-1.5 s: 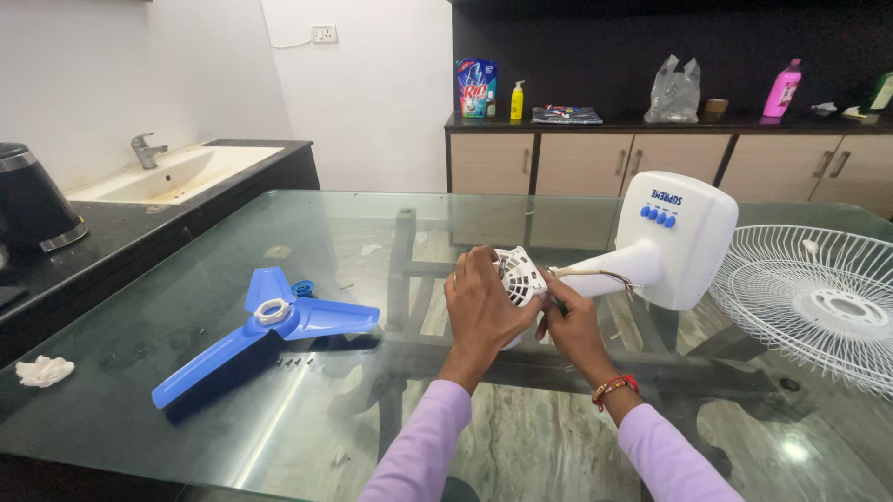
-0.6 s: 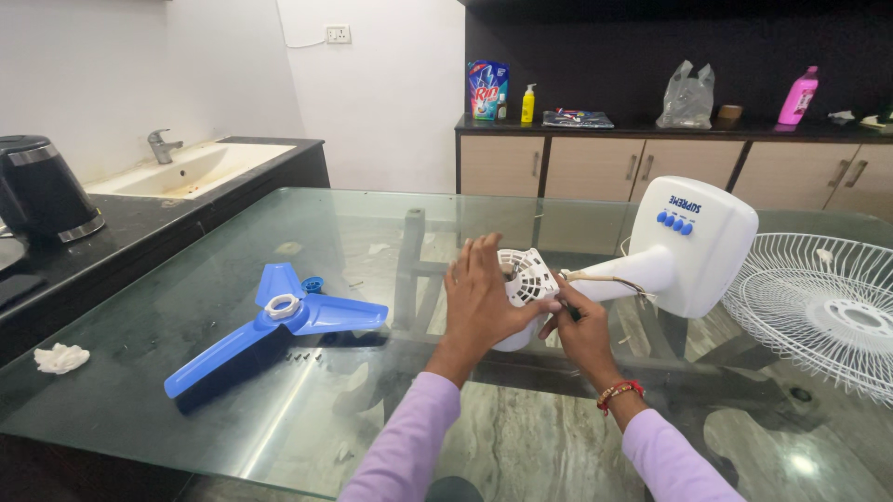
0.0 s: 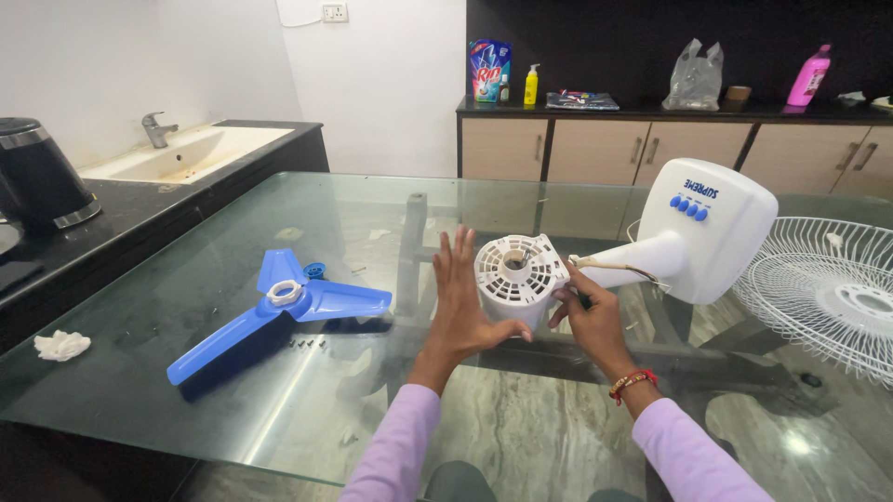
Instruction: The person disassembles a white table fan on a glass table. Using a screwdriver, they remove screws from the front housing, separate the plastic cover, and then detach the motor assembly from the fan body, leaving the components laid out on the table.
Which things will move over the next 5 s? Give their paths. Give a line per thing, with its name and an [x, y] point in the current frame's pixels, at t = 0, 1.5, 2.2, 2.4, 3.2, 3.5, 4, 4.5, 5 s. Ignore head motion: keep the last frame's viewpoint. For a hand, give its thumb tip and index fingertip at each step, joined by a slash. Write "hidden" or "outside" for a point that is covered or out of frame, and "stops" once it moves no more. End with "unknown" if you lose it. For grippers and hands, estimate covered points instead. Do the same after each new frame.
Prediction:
green screwdriver: [580, 297] [584, 278] [563, 285] [564, 286] [565, 290] [551, 302] [561, 295] [557, 295] [553, 296]
left hand: [534, 336]/[465, 234] [539, 329]/[485, 245] [539, 320]/[486, 246] stops
right hand: [558, 294]/[557, 261] [576, 279]/[579, 279] [556, 294]/[574, 282] [566, 295]/[575, 278] [590, 297]/[574, 289] [573, 288]/[578, 288] [585, 303]/[576, 294] [575, 314]/[574, 306] [554, 299]/[564, 299]

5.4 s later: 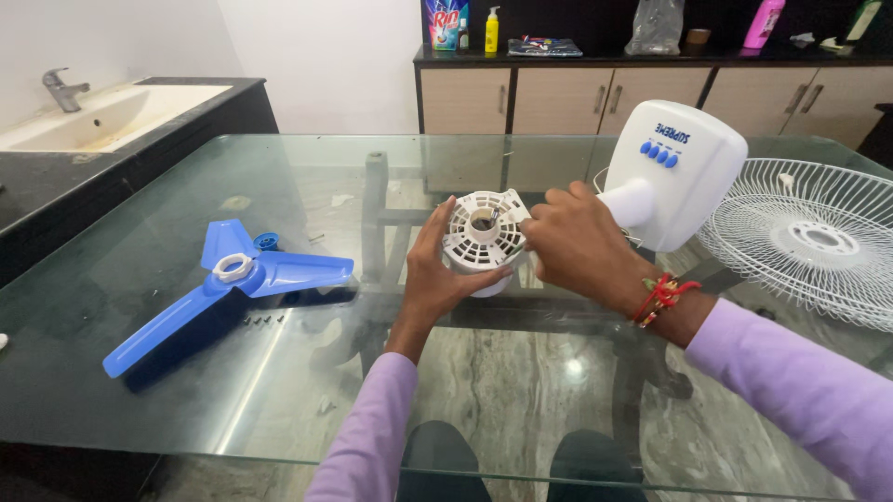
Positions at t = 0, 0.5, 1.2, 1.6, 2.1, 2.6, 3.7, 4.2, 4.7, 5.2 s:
white table fan body: [614, 208] [614, 208] [612, 209] [612, 209] [613, 210] [614, 211] [615, 203] [614, 201] [612, 204] [595, 213]
green screwdriver: [526, 250] [534, 252] [531, 252] [528, 250] [530, 249] [529, 249] [531, 244] [530, 242] [530, 242] [572, 195]
right hand: [546, 254]/[543, 248] [549, 255]/[546, 252] [551, 259]/[546, 255] [552, 255]/[542, 254] [544, 251]/[540, 252] [545, 253]/[538, 249] [555, 248]/[545, 244] [546, 246]/[540, 240] [546, 246]/[543, 244] [594, 199]/[589, 196]

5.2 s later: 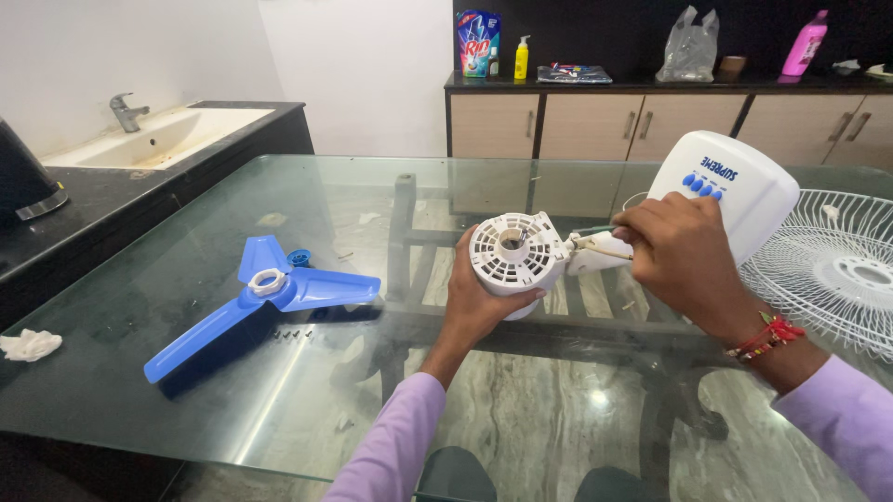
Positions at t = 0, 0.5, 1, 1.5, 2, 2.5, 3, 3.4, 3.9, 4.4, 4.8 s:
white table fan body: [625, 247] [635, 244] [637, 246] [636, 247] [617, 241] [571, 217] [565, 212] [572, 214] [558, 221] [539, 223] [538, 221]
green screwdriver: [603, 229] [584, 280] [562, 305] [560, 310] [563, 308] [588, 290] [616, 255] [624, 263] [614, 308] [616, 282] [622, 299]
left hand: [540, 294]/[478, 225] [539, 309]/[474, 229] [436, 257]/[456, 227] [516, 299]/[487, 238] [525, 298]/[483, 249] [574, 310]/[490, 271] [604, 315]/[507, 275] [567, 340]/[509, 231] [570, 331]/[524, 239] [576, 321]/[517, 241] [572, 327]/[513, 240]
right hand: [625, 233]/[619, 231] [552, 283]/[579, 230] [527, 305]/[562, 236] [527, 311]/[571, 237] [534, 311]/[562, 245] [566, 302]/[556, 249] [591, 266]/[586, 272] [598, 263]/[586, 249] [590, 274]/[570, 268] [582, 274]/[584, 275] [621, 302]/[621, 286]

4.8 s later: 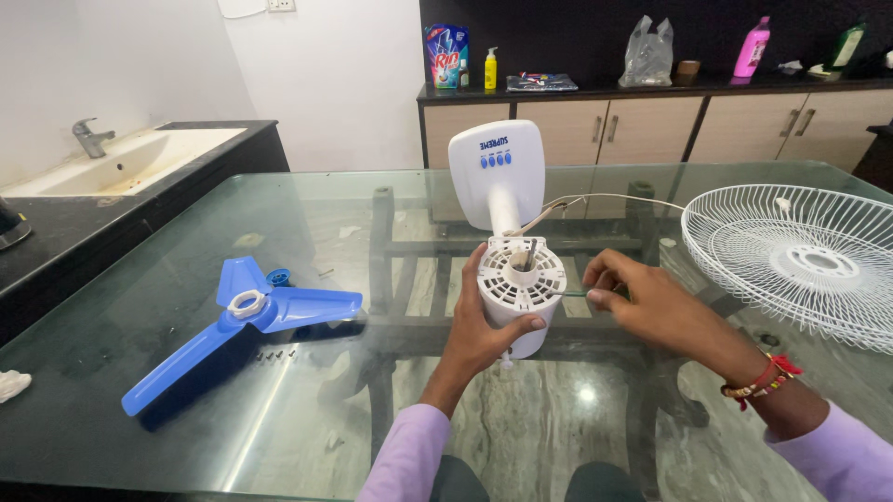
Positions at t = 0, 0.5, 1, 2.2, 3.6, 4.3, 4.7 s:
green screwdriver: [590, 293] [576, 292] hidden [569, 306] [589, 306] [610, 267] [652, 280]
left hand: [544, 323]/[485, 243] [544, 322]/[488, 244] [548, 325]/[489, 244] [534, 333]/[506, 244] [542, 319]/[515, 253] [538, 323]/[490, 238] [541, 326]/[485, 239]
right hand: [589, 295]/[589, 281] [580, 303]/[569, 285] [577, 286]/[558, 278] [584, 297]/[574, 294] [584, 307]/[582, 298] [606, 269]/[600, 258] [628, 281]/[621, 265]

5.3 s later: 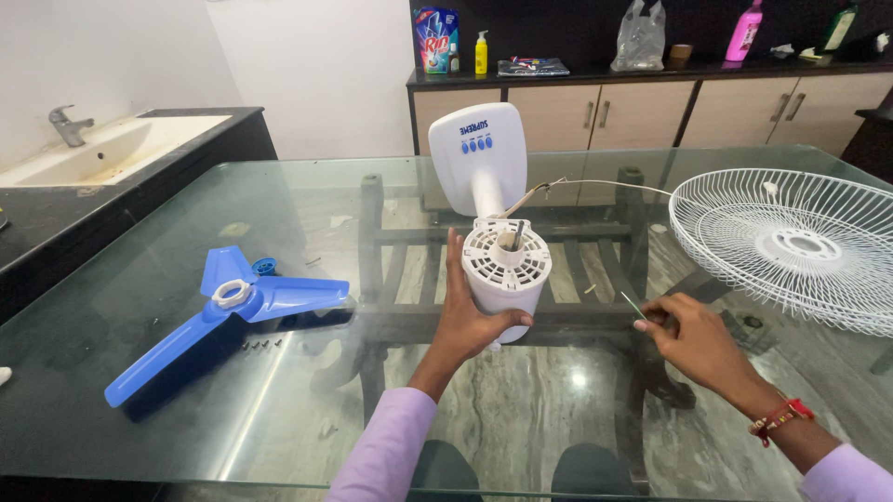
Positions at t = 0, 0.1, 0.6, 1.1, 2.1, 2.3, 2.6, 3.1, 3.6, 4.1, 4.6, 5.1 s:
green screwdriver: [649, 319] [651, 333] [657, 358] [682, 353] [694, 372] [697, 378] [704, 389] [704, 389] hidden hidden hidden hidden
left hand: [534, 321]/[449, 229] [535, 320]/[446, 234] [535, 312]/[462, 240] [535, 312]/[461, 240] [533, 310]/[457, 243] [531, 310]/[455, 243] [505, 293]/[443, 236] [636, 361]/[626, 305] [641, 350]/[629, 287] [562, 310]/[466, 243] [542, 294]/[464, 239] [530, 295]/[457, 234]
right hand: [639, 326]/[647, 313] [642, 337]/[650, 327] [640, 358]/[649, 339] [675, 353]/[680, 339] [584, 257]/[588, 249] [590, 258]/[588, 260] [598, 266]/[591, 261] [620, 245]/[599, 268] [691, 236]/[630, 237] [646, 243]/[612, 232] [555, 250]/[566, 210] [513, 244]/[500, 194]

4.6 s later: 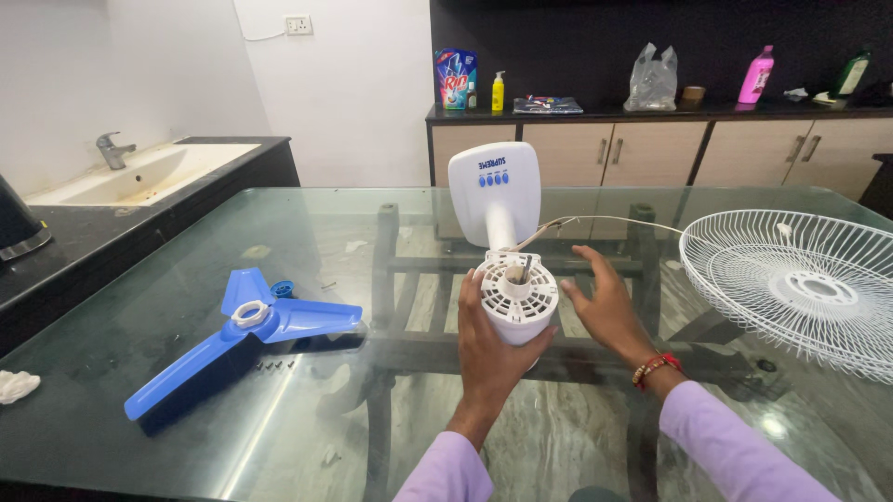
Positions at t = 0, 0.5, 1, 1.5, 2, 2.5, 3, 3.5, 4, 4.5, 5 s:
white table fan body: [502, 241] [505, 241] [528, 240] [582, 266] [582, 267] [584, 268] [590, 267] [605, 267] [595, 264] [594, 265] [587, 266]
left hand: [552, 330]/[477, 272] [539, 331]/[470, 267] [527, 337]/[469, 264] [511, 343]/[474, 251] [517, 340]/[459, 269] [518, 342]/[461, 269] [511, 342]/[459, 264] [502, 343]/[460, 267] [502, 339]/[458, 266] stops
right hand: [566, 287]/[578, 249] [524, 280]/[513, 231] [527, 290]/[502, 262] [550, 309]/[542, 269] [541, 306]/[550, 270] [541, 307]/[543, 263] [539, 305]/[543, 265] [543, 307]/[550, 264] [540, 310]/[544, 266] [534, 303]/[545, 233] [469, 339]/[503, 243]

